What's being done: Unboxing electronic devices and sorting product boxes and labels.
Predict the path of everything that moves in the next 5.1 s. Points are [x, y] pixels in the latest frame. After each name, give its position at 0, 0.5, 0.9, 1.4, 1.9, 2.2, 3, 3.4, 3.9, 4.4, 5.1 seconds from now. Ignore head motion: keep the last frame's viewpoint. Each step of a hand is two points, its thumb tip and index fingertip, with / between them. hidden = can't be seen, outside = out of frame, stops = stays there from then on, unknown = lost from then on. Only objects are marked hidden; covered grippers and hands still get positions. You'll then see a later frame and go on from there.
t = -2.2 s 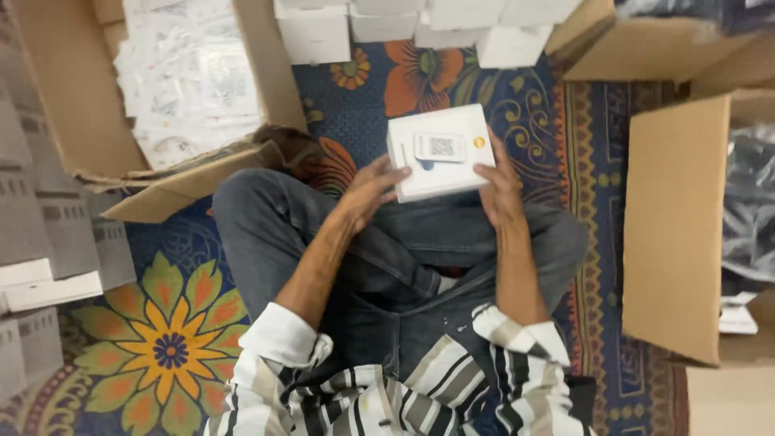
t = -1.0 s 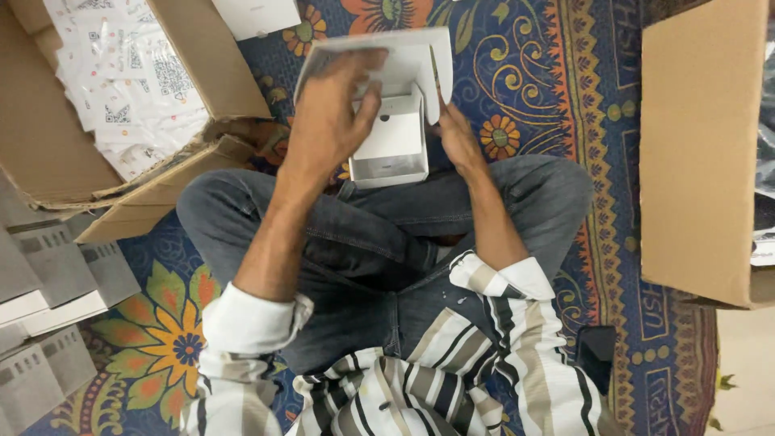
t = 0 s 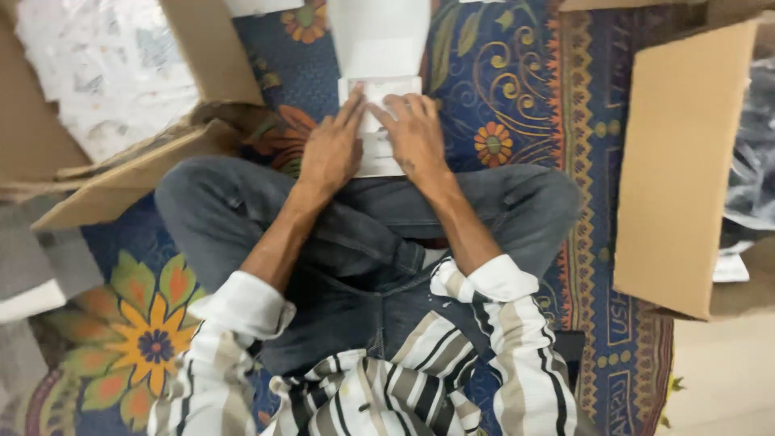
QR payment speaker in clear plastic bag: hidden hidden hidden [554, 290] [414, 287] [381, 261] [371, 248] [371, 287] [379, 113] [375, 120] [372, 112]
left hand: [354, 147]/[360, 104] [740, 233]/outside [725, 232]/[767, 206] [636, 311]/[680, 241] [383, 267]/[377, 261] [360, 239]/[348, 210] [352, 213]/[354, 221] [351, 275]/[353, 271] [360, 90]/[342, 95] [358, 96]/[342, 97] [376, 136]/[364, 94]
right hand: [385, 137]/[371, 107] [740, 252]/outside unknown

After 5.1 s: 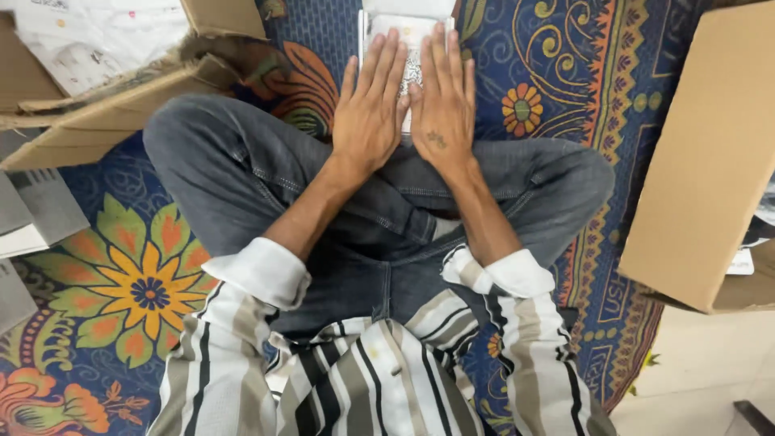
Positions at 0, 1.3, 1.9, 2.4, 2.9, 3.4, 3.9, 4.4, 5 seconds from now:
white product box with hinged lid: [407, 58] [407, 58] [407, 58] [407, 58] [407, 58] [401, 85] [401, 90] [395, 98] [413, 82]
QR payment speaker in clear plastic bag: [408, 70] [373, 93] hidden hidden hidden hidden hidden hidden hidden
white QR code card packet: hidden hidden [404, 94] [401, 94] [400, 95] [398, 102] [398, 109] [395, 129] [399, 101]
left hand: [408, 98]/[400, 48] outside [376, 80]/[366, 34] [391, 139]/[382, 67] [397, 148]/[385, 67] [398, 147]/[381, 67] [381, 163]/[381, 85] [379, 158]/[379, 99] [387, 137]/[380, 79]
right hand: [418, 91]/[431, 48] outside [418, 129]/[459, 81] [420, 122]/[443, 60] unknown

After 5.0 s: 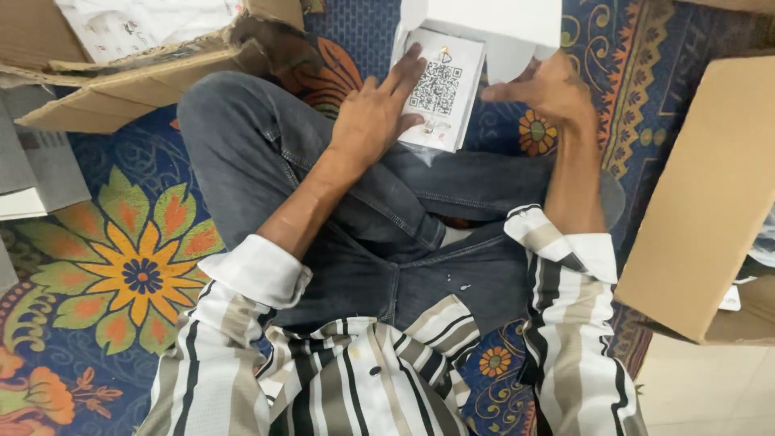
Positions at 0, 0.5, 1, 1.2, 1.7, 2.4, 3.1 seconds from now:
white product box with hinged lid: [451, 73] [458, 93] [454, 92] [449, 92] [447, 95] [445, 100] [439, 99]
left hand: [419, 125]/[420, 65] [410, 150]/[397, 128] [421, 145]/[442, 125] [428, 141]/[433, 125] [426, 140]/[440, 119] [404, 179]/[416, 156] [356, 82]/[378, 72]
right hand: [489, 95]/[495, 57] [469, 107]/[501, 46] [465, 108]/[499, 47] [464, 107]/[504, 52] [466, 105]/[502, 55] [473, 111]/[498, 61] [488, 158]/[509, 83]

